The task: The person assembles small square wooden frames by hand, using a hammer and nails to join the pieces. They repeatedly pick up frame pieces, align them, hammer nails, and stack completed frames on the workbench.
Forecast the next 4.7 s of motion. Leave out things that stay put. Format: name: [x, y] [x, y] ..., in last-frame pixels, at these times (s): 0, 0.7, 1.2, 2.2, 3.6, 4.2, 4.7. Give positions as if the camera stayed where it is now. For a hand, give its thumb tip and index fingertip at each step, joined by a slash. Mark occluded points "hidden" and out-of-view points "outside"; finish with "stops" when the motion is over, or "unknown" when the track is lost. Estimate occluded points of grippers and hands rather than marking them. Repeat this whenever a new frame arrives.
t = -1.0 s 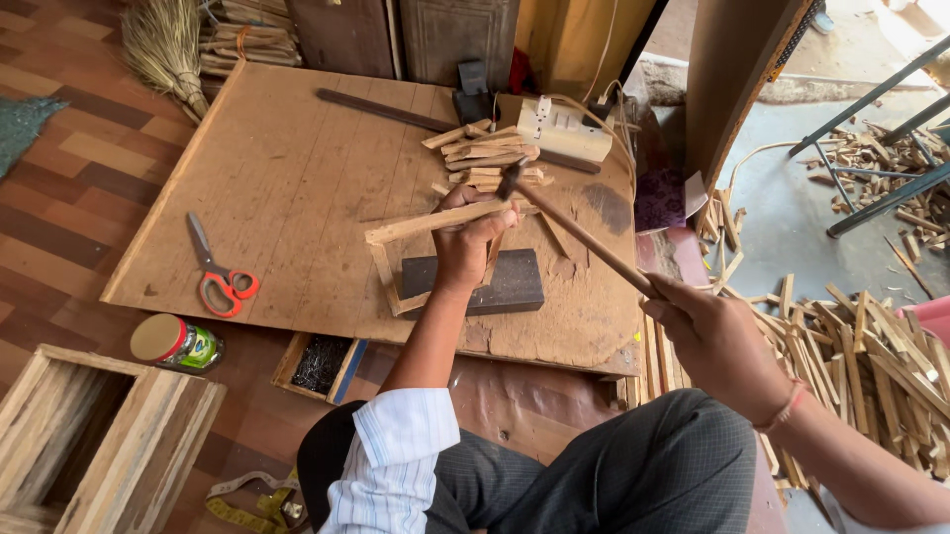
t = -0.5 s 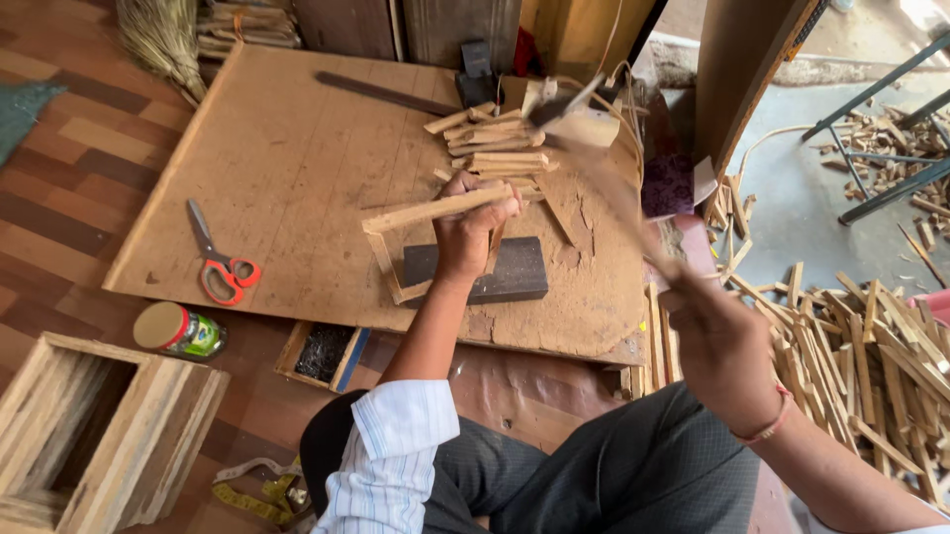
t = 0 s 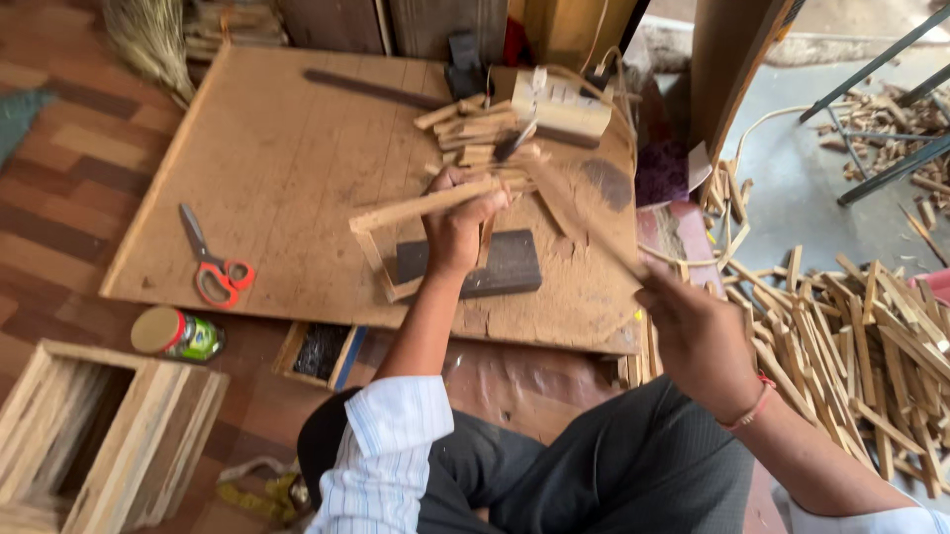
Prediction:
hammer with wooden handle: [594, 230] [584, 306] stops
small square wooden frame: [423, 240] [324, 180] [304, 203] stops
long wooden strip: hidden [731, 342] [731, 342] [738, 342] [404, 229] [437, 234] [423, 218]
left hand: [494, 196]/[481, 190] [392, 224]/[378, 201] [479, 175]/[486, 154] [482, 194]/[495, 157] [450, 230]/[448, 219] [500, 232]/[492, 214] [480, 219]/[480, 201]
right hand: [647, 292]/[648, 261] [578, 320]/[578, 316] [571, 311]/[574, 299] [724, 362]/[748, 359] [496, 250]/[499, 227] [495, 246]/[496, 238] [481, 236]/[483, 227]

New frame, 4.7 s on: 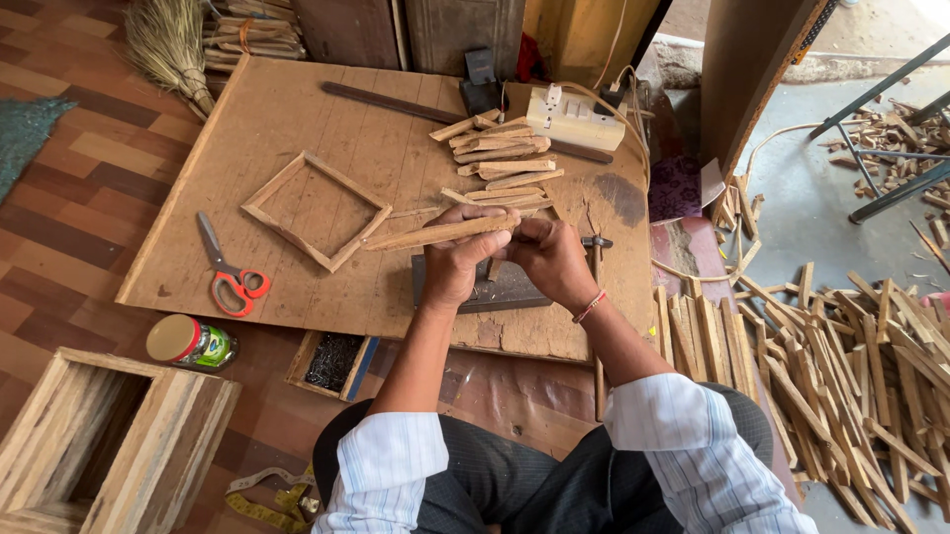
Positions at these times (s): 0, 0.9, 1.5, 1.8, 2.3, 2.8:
hammer with wooden handle: [598, 326] [598, 326] [640, 236] [639, 230] [629, 239] [612, 264]
long wooden strip: [441, 233] [426, 220] [442, 221] stops
left hand: [499, 236]/[498, 217] [488, 211]/[479, 207] [500, 211]/[490, 211] stops
right hand: [497, 251]/[500, 242] [571, 320]/[598, 296] [657, 328]/[649, 315] [689, 330]/[689, 297] [685, 333]/[681, 306] [671, 341]/[668, 326]

